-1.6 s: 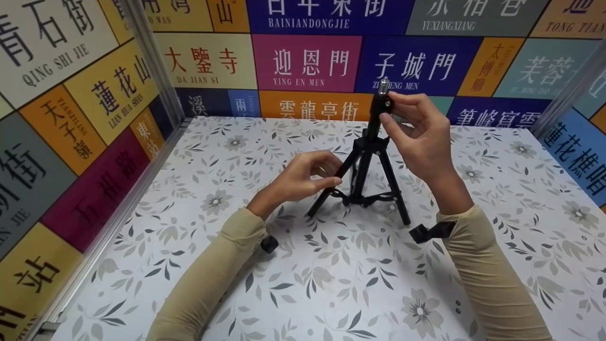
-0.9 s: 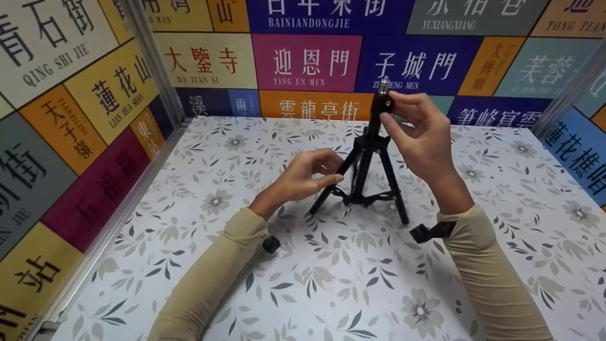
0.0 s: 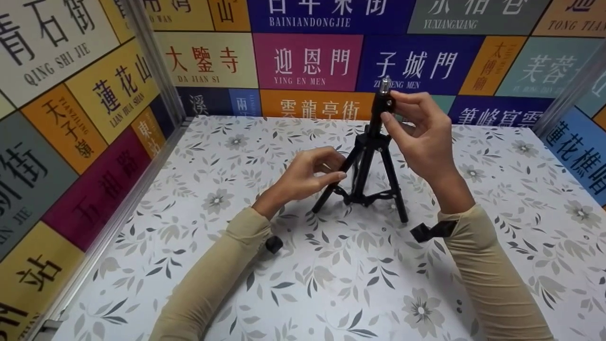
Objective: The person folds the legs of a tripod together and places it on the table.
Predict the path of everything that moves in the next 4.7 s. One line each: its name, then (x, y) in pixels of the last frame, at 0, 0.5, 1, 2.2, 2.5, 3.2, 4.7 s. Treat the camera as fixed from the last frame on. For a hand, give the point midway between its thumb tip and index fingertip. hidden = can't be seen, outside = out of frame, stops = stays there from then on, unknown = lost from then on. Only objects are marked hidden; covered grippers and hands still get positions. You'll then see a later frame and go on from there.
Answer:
left hand: (352, 168) (353, 166) (355, 165) (357, 162) (358, 162) (358, 160) (360, 157)

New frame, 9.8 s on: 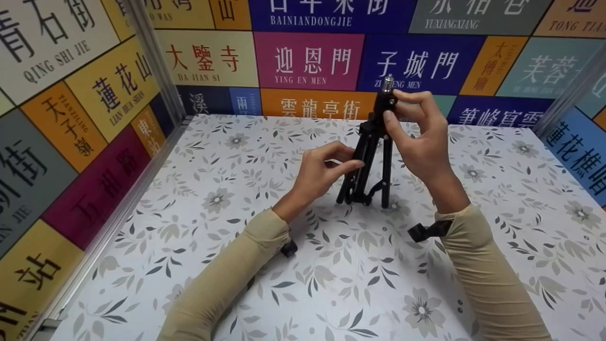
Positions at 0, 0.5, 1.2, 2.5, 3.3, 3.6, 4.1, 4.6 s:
right hand: (395, 101) (395, 101) (396, 101) (394, 127) (389, 163) (387, 162) (383, 158) (380, 155)

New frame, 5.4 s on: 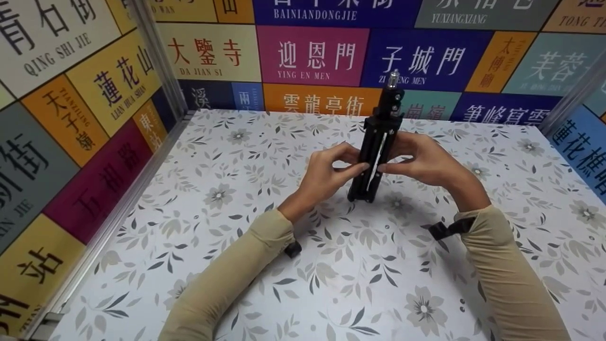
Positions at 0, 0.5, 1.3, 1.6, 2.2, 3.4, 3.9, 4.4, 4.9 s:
left hand: (372, 157) (369, 154) (365, 147) (363, 144) (372, 158) stops
right hand: (382, 152) (380, 159) (380, 165) (388, 157) (390, 144) (387, 147) stops

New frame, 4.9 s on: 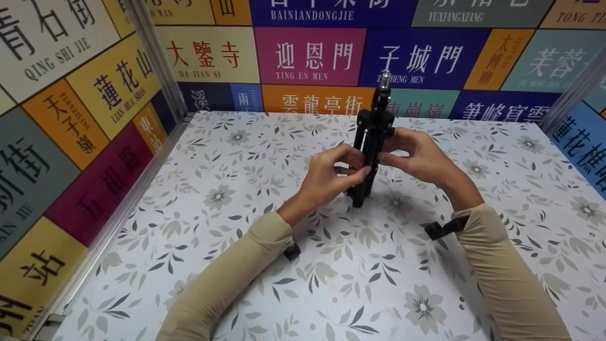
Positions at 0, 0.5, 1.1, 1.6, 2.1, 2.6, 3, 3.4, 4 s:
black tripod: (371, 146) (371, 145) (371, 146) (372, 145) (371, 146) (371, 146) (372, 145) (368, 145) (358, 147)
left hand: (372, 160) (371, 161) (371, 162) (372, 159) (370, 143) (372, 113) (384, 96) (379, 96) (352, 100)
right hand: (382, 146) (381, 147) (380, 152) (372, 175) (370, 185) (371, 187) (372, 188) (371, 187) (378, 184)

